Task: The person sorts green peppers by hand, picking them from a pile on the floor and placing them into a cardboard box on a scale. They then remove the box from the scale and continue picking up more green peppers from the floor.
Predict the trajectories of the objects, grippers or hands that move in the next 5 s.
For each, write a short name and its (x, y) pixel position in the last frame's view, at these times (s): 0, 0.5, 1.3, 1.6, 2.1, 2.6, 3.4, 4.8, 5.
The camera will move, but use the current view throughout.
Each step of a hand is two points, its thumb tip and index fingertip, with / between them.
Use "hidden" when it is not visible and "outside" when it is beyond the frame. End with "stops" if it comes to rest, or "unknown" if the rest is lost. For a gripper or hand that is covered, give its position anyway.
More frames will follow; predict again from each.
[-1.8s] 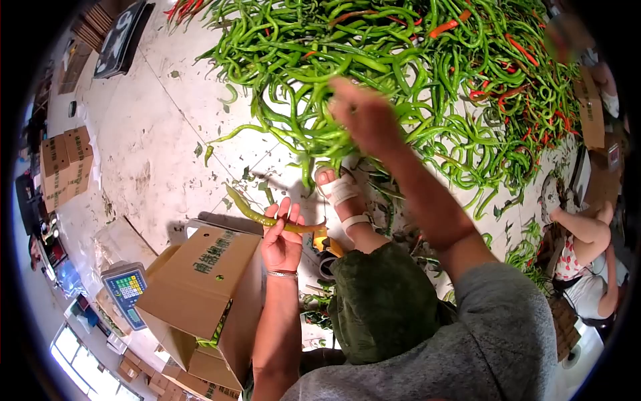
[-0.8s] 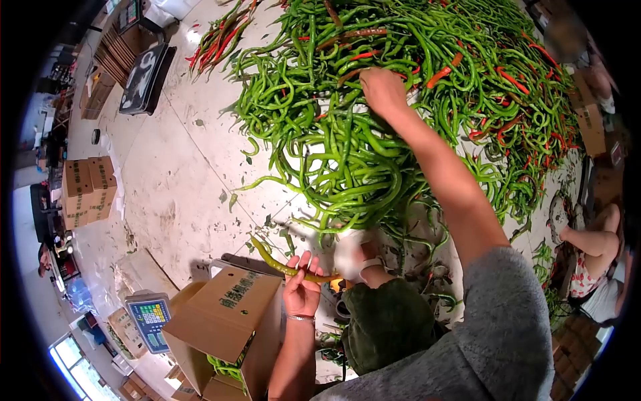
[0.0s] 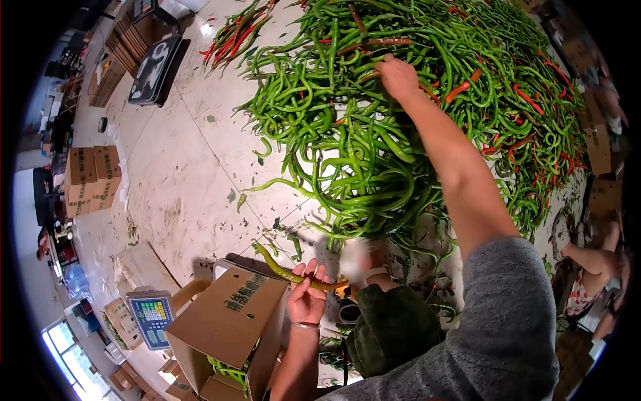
yellow-green pepper with orange tip: (294, 278) (293, 282) (293, 282) (291, 280) (297, 284) (296, 285) (295, 294) outside outside
brownish-orange pepper: (379, 42) (379, 42) (373, 39) (352, 44) (378, 59) (400, 51) (368, 122) outside outside
long bright green pepper: hidden (371, 2) hidden hidden (433, 30) (404, 27) (350, 113) outside outside
long dark brown-green pepper: (373, 74) (403, 95) (361, 118) (361, 118) (361, 118) (361, 118) (414, 137) outside outside
half-green half-red pepper: (423, 89) (413, 89) (395, 98) (389, 101) (438, 124) (400, 113) hidden outside outside
left hand: (307, 282)/(301, 266) (305, 285)/(298, 269) (306, 286)/(300, 271) (302, 282)/(296, 266) (308, 287)/(302, 271) (305, 287)/(300, 272) (306, 296)/(298, 280) outside outside
right hand: (387, 74)/(381, 71) (381, 23)/(382, 22) (373, 48)/(377, 44) (355, 51)/(359, 48) (411, 59)/(413, 52) (390, 62)/(396, 61) (384, 128)/(388, 127) outside outside

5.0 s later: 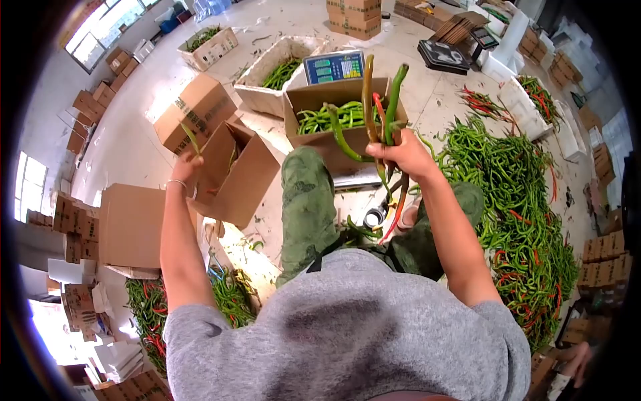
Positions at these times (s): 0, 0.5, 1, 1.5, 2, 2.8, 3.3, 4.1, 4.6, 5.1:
brownish-orange pepper: (369, 105) (322, 112) (285, 80) (313, 126) (242, 82) hidden hidden hidden hidden hidden
curved green pepper with red tip: (346, 147) (350, 133) (425, 124) (460, 140) (461, 153) (387, 147) (321, 145) (207, 165) hidden hidden
long bright green pepper: (393, 103) (330, 152) (484, 124) (473, 166) (465, 152) (446, 125) (446, 131) (410, 134) (393, 120) (339, 91)
long dark brown-green pepper: (393, 172) (399, 151) (437, 177) (425, 177) (426, 186) (415, 180) (412, 184) (391, 183) (378, 174) (396, 176)
half-green half-red pepper: (402, 198) (414, 192) (424, 187) (451, 187) (450, 201) (420, 203) (417, 196) (400, 194) (383, 194) (403, 188)
left hand: (201, 153)/(197, 148) (332, 114)/(332, 106) (277, 85)/(282, 73) (302, 124)/(309, 116) (251, 64)/(255, 64) (384, 134)/(388, 125) (309, 134)/(315, 132) (207, 166)/(211, 165) (359, 156)/(367, 152) (337, 121)/(341, 120)
right hand: (369, 150)/(375, 148) (361, 149)/(362, 141) (454, 126)/(450, 131) (481, 147)/(472, 149) (482, 153)/(473, 153) (419, 138)/(411, 143) (430, 129)/(418, 134) (402, 124)/(392, 128) (374, 127)/(368, 124) (408, 120)/(393, 119)

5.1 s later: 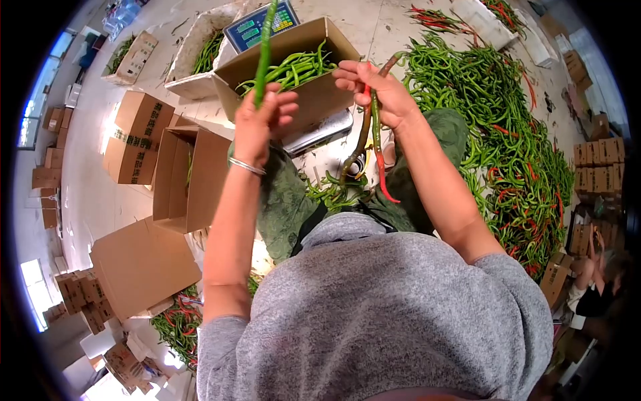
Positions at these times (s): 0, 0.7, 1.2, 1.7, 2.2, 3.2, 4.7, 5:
long dark brown-green pepper: (365, 130) (360, 101) (104, 139) hidden hidden hidden hidden hidden
half-green half-red pepper: (378, 145) (347, 147) hidden hidden hidden hidden hidden hidden
bunch of green peppers: hidden hidden hidden hidden hidden hidden (432, 118) (421, 95)
left hand: (273, 92)/(279, 87) (368, 149)/(361, 118) (119, 150)/(116, 147) (131, 166)/(117, 162) (335, 158)/(342, 151) (339, 149)/(349, 142) (394, 122)/(397, 117) (394, 114)/(394, 114)
right hand: (362, 63)/(342, 66) (358, 65)/(346, 65) (400, 73)/(390, 65) (427, 57)/(418, 51) (340, 19)/(336, 18) (330, 13)/(333, 7) (440, 128)/(442, 124) (429, 107)/(429, 103)

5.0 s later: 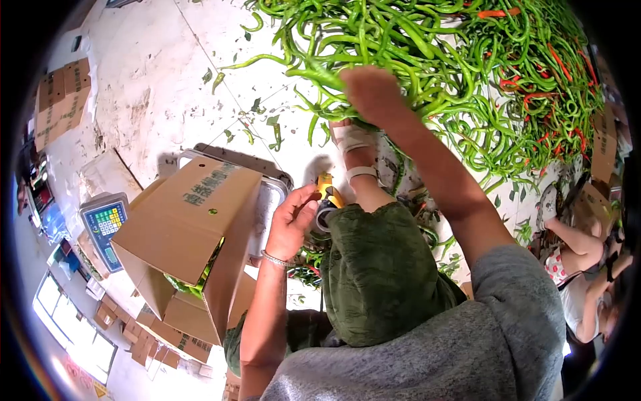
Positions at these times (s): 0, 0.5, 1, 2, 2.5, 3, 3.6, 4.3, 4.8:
bunch of green peppers: (325, 77) (324, 71) (254, 175) (260, 179) (275, 181) (271, 187) (281, 163) (117, 397) (183, 287)
left hand: (315, 204)/(316, 188) (306, 180)/(306, 160) (249, 159)/(251, 158) (261, 175)/(260, 149) (268, 179)/(277, 161) (277, 192)/(275, 179) (283, 168)/(285, 148) outside/(79, 361) (196, 331)/(168, 313)
right hand: (356, 85)/(352, 79) (346, 97)/(345, 79) (301, 81)/(303, 74) (288, 71)/(282, 68) (312, 187)/(301, 181) (316, 98)/(316, 98) (320, 128)/(317, 121) (289, 177)/(264, 153) (296, 166)/(284, 149)

